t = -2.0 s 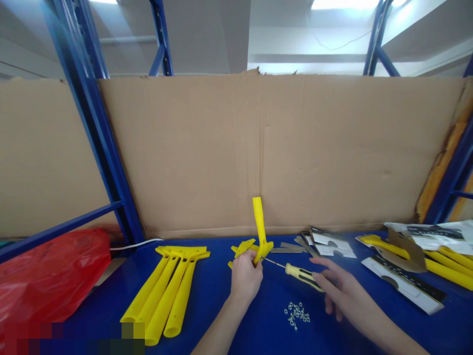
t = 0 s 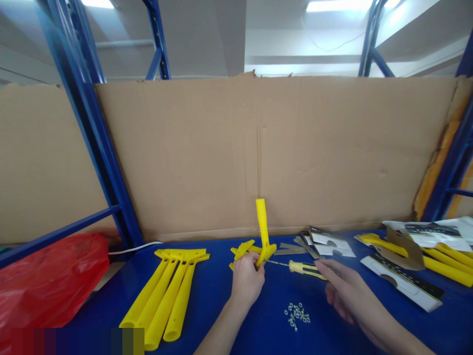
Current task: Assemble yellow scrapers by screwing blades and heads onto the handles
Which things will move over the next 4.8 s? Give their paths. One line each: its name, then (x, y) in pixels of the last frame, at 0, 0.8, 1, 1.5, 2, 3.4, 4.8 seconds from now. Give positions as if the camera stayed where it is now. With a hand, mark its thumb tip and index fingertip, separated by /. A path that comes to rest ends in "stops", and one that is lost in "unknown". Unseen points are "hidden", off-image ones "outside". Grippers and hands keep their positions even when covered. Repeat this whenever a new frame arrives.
right hand: (313, 257)/(310, 263) (312, 260)/(310, 259) (314, 266)/(312, 255) (309, 263)/(324, 291) (317, 257)/(319, 267) (311, 258)/(324, 275) (310, 271)/(315, 265)

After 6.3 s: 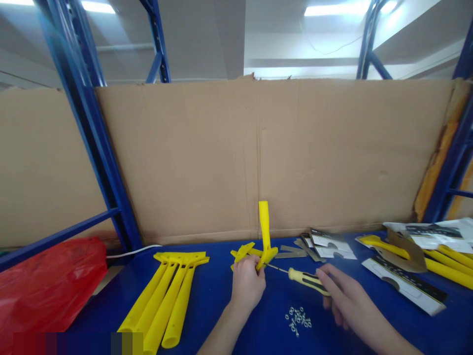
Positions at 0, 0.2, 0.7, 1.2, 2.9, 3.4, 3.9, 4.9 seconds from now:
right hand: (313, 271)/(316, 281) (310, 280)/(314, 266) (312, 280)/(316, 263) (313, 274)/(316, 259) (316, 266)/(310, 267) (318, 286)/(316, 261) (315, 268)/(311, 266) (319, 266)/(311, 269)

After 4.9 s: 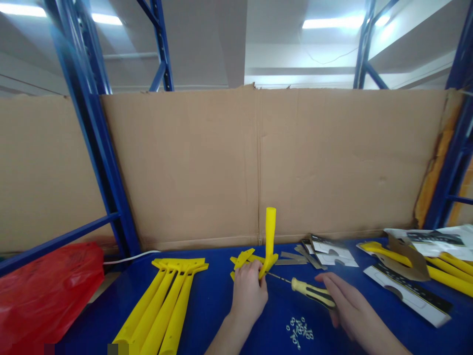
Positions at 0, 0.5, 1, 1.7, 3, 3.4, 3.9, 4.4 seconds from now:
yellow scraper handle: (270, 240) (263, 238) (268, 238) (264, 238) (272, 240) (268, 238) (281, 244) (270, 237)
yellow and black screwdriver: (309, 291) (307, 291) (307, 292) (304, 289) (307, 300) (307, 297) (311, 300) (318, 287)
right hand: (320, 274)/(312, 277) (315, 295)/(312, 278) (316, 278)/(310, 279) (313, 297)/(311, 289) (312, 287)/(307, 285) (313, 302)/(307, 285) (315, 284)/(308, 288) (324, 275)/(320, 276)

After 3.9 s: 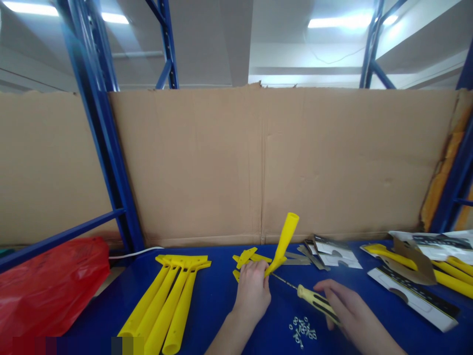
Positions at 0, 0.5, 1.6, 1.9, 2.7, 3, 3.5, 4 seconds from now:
yellow scraper handle: (284, 244) (273, 236) (325, 286) (326, 304) (329, 305) (329, 307) (322, 299) (309, 313)
yellow and black screwdriver: (314, 300) (322, 287) (312, 316) stops
flat yellow scraper head plate: hidden hidden hidden hidden (250, 290) (264, 309) stops
left hand: (262, 276)/(270, 276) (260, 272)/(266, 272) (269, 264)/(278, 264) (270, 266)/(276, 260) (296, 331)/(295, 320) (295, 334)/(293, 327) (281, 263)/(281, 266) (288, 273)/(287, 273)
right hand: (319, 284)/(311, 288) (328, 276)/(324, 276) (338, 258)/(317, 284) (316, 288)/(303, 276) (317, 285)/(308, 271) (316, 285)/(309, 272) (315, 291)/(304, 273) (309, 319)/(296, 291)

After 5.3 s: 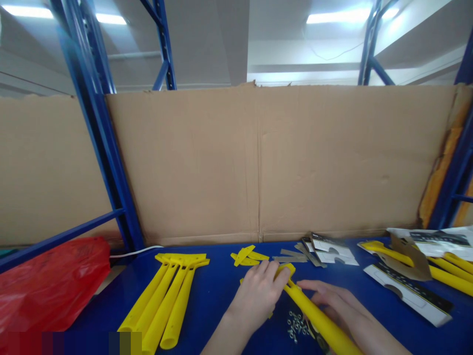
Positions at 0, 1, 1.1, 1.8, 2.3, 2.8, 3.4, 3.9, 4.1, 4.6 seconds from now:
yellow scraper handle: (310, 311) (248, 231) (248, 231) (255, 237) (263, 244) (265, 245) (266, 245) (269, 247) stops
yellow and black screwdriver: (310, 320) (323, 289) (324, 289) (330, 296) stops
left hand: (270, 282)/(289, 268) (266, 252)/(262, 252) (267, 252)/(261, 252) (275, 266)/(271, 263) (275, 278)/(277, 273) (277, 281)/(279, 275) (283, 281)/(282, 276) (287, 282)/(284, 278) (287, 284)/(283, 279) (288, 286)/(285, 280)
right hand: (315, 287)/(304, 290) (324, 270)/(317, 266) (324, 272)/(317, 267) (298, 300)/(290, 298) (294, 312)/(293, 319) (297, 298)/(295, 308) (284, 270)/(284, 271) (281, 269)/(280, 275) (283, 272)/(278, 278) (284, 271)/(280, 271)

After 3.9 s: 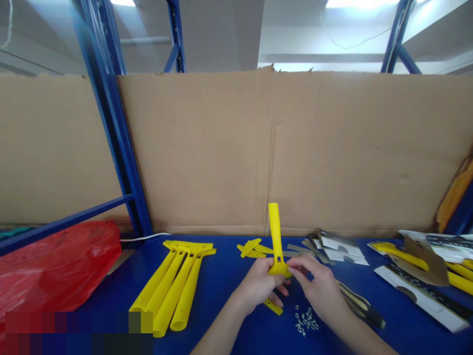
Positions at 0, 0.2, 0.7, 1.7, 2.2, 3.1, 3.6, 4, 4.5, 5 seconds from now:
yellow scraper handle: (276, 241) (276, 241) (280, 243) (278, 241) (278, 241) (279, 242) (275, 241) (261, 233) (257, 231) (256, 231)
yellow and black screwdriver: (347, 293) (347, 293) (347, 293) (347, 293) (347, 293) (347, 293) (347, 293) (337, 284) (324, 272) (321, 278)
flat yellow scraper head plate: (271, 304) (271, 304) (271, 304) (271, 304) (271, 304) (271, 304) (271, 304) (265, 291) (263, 286) (263, 286)
left hand: (294, 276)/(290, 271) (295, 278)/(290, 273) (296, 280)/(292, 274) (295, 280)/(292, 275) (291, 280)/(292, 275) (292, 282)/(291, 276) (297, 273)/(291, 270) (279, 262)/(274, 258) (273, 258)/(269, 254) (275, 256)/(270, 255)
right hand: (289, 262)/(287, 268) (290, 265)/(285, 271) (292, 265)/(288, 264) (293, 265)/(292, 275) (297, 267)/(292, 276) (291, 267)/(291, 271) (301, 260)/(296, 265) (326, 275)/(324, 268) (317, 269)/(307, 261) (315, 275)/(301, 267)

